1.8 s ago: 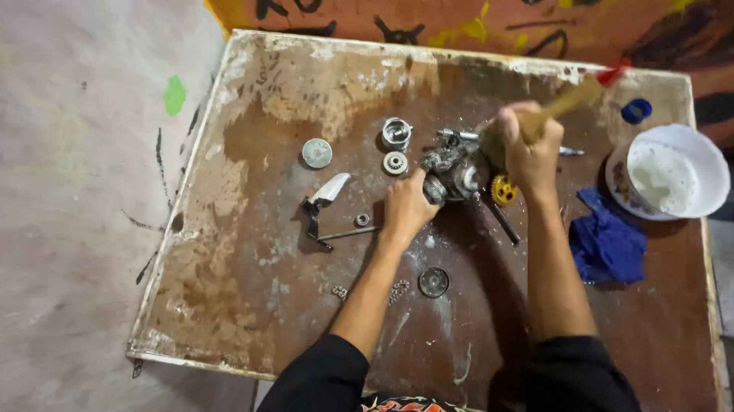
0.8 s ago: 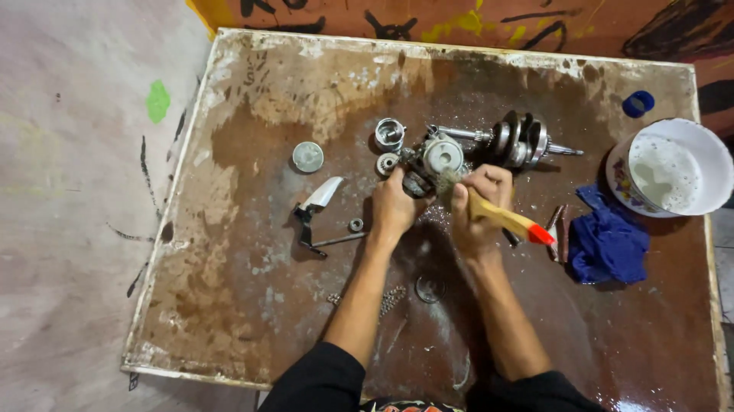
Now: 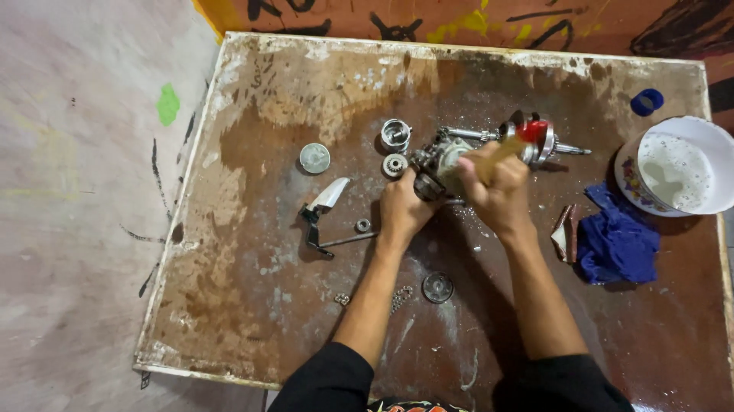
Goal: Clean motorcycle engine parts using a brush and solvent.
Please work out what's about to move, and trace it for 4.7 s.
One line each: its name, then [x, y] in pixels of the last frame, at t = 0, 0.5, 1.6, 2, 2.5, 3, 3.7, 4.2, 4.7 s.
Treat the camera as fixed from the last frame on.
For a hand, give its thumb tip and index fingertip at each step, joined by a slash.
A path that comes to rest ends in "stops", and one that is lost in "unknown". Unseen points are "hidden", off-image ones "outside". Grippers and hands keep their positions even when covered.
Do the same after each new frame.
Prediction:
wooden paintbrush with red tip: [495, 158] [490, 126] [471, 106] [647, 103] [699, 191] [671, 207] stops
grey metal carburetor: [440, 166] [440, 165] [442, 172] [439, 167] [440, 172] [440, 175] [434, 175] [434, 181] [443, 197]
left hand: [448, 188]/[425, 176] [447, 185]/[424, 177] [441, 190]/[423, 175] [435, 189]/[417, 178] [447, 196]/[420, 177] [441, 200]/[423, 174] [435, 195]/[434, 174] [400, 223]/[407, 203] [461, 231]/[408, 171]
right hand: [464, 156]/[465, 169] [472, 120]/[477, 131] [439, 131]/[451, 139] [655, 80]/[635, 86] [680, 182]/outside [475, 169]/[457, 168] [415, 220]/[460, 150] [418, 231]/[471, 156] [432, 224]/[479, 177]

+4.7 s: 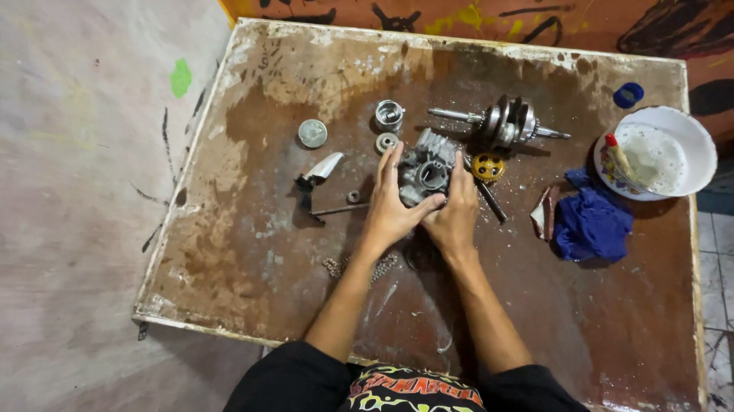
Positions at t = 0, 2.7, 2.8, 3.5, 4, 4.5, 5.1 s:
wooden paintbrush with red tip: [623, 161] [687, 168] [671, 162] [487, 133] [445, 138] [434, 155] [478, 139]
grey metal carburetor: [428, 169] [411, 165] [412, 167] [411, 166] [408, 164] [406, 163] [414, 163]
left hand: [442, 200]/[396, 142] [425, 196]/[396, 146] [425, 196]/[394, 146] [419, 197]/[398, 148] [415, 193]/[395, 148] [410, 194]/[399, 152] [416, 195]/[398, 148]
right hand: [418, 198]/[463, 152] [721, 174]/[700, 159] [692, 177]/[674, 159] [471, 135]/[472, 131] [431, 145]/[433, 142] [413, 159]/[421, 160] [445, 152]/[459, 160]

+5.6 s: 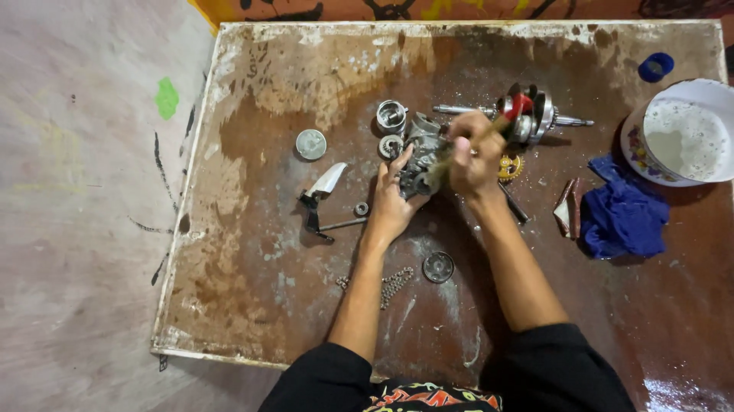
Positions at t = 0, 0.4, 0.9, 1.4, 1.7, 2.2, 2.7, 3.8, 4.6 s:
wooden paintbrush with red tip: [479, 140] [507, 181] [529, 133] [527, 139] [494, 149] [500, 147] [534, 150] [493, 158] [485, 155]
right hand: [461, 136]/[458, 140] [454, 177]/[463, 158] [494, 126]/[494, 127] [486, 129]/[494, 126] [450, 138]/[465, 136] [457, 135]/[482, 137] [482, 139]/[488, 139] [447, 142]/[459, 137] [440, 143]/[457, 144]

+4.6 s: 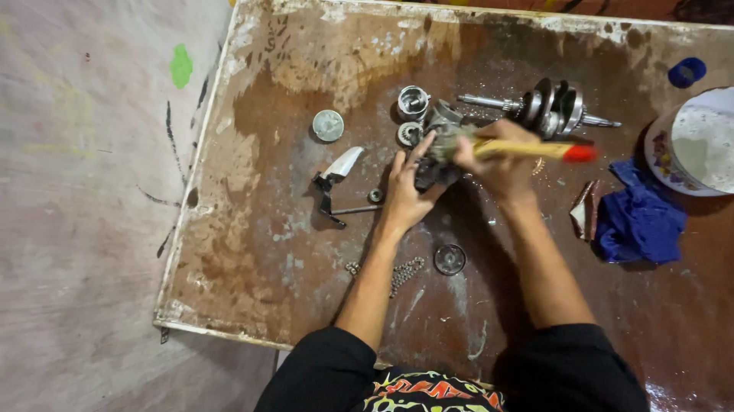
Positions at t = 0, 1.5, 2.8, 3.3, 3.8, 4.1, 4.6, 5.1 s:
wooden paintbrush with red tip: [507, 149] [547, 154] [495, 229] [540, 181] [538, 142] [534, 160] [505, 167] [508, 198]
grey metal carburetor: [439, 149] [439, 148] [448, 155] [446, 160] [447, 159] [445, 163] [438, 160] [434, 156]
left hand: [451, 187]/[431, 133] [445, 191]/[428, 132] [448, 196]/[448, 144] [452, 192]/[427, 144] [451, 193]/[431, 146] [463, 192]/[429, 145] [455, 185]/[433, 154] [449, 183]/[413, 150]
right hand: [461, 134]/[478, 136] [504, 127]/[506, 122] [473, 188]/[486, 186] [491, 158]/[492, 155] [492, 136]/[491, 138] [488, 141]/[491, 139] [471, 150]/[473, 149] [480, 169]/[480, 170]

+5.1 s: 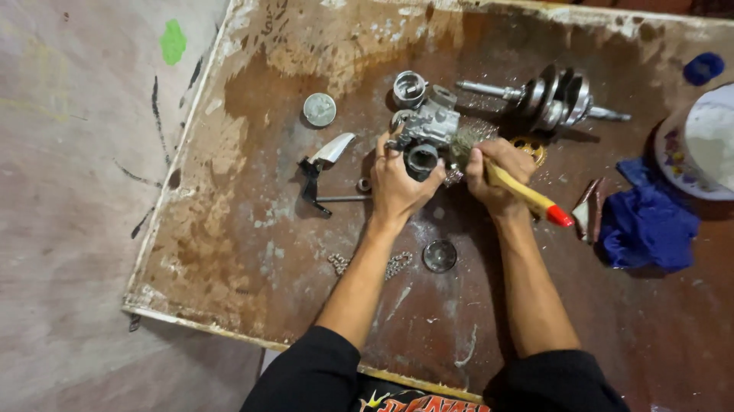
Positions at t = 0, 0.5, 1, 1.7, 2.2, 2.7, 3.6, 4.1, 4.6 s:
wooden paintbrush with red tip: [507, 181] [466, 200] [479, 194] [495, 97] [477, 77] [473, 77] [526, 128] outside outside
grey metal carburetor: [428, 132] [422, 133] [423, 134] [420, 139] [424, 139] [411, 141] [415, 140] [414, 136] [420, 142]
left hand: [443, 162]/[406, 125] [423, 154]/[411, 141] [424, 153]/[406, 134] [433, 159]/[406, 141] [437, 161]/[430, 156] [430, 164]/[420, 158] [426, 161]/[420, 166] [426, 160]/[417, 165] [432, 166]/[415, 155]
right hand: [477, 147]/[478, 148] [448, 174]/[451, 179] [445, 174]/[448, 177] [454, 99]/[450, 99] [445, 79]/[450, 82] [437, 84]/[443, 98] [485, 126]/[484, 128] outside [726, 143]/outside

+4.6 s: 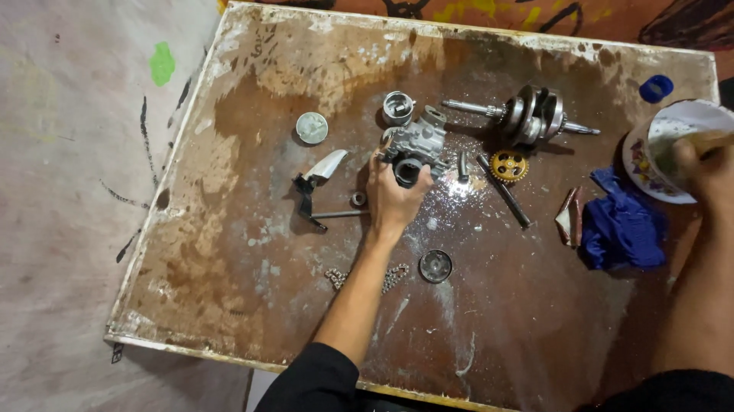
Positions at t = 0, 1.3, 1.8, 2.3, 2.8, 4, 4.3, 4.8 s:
wooden paintbrush with red tip: [700, 154] hidden hidden [661, 104] [494, 66] [446, 100] [428, 107] [458, 138]
left hand: [428, 168]/[409, 160] [433, 167]/[412, 157] [436, 165]/[417, 160] [431, 165]/[412, 156] [428, 164]/[400, 145] [427, 167]/[411, 152] stops

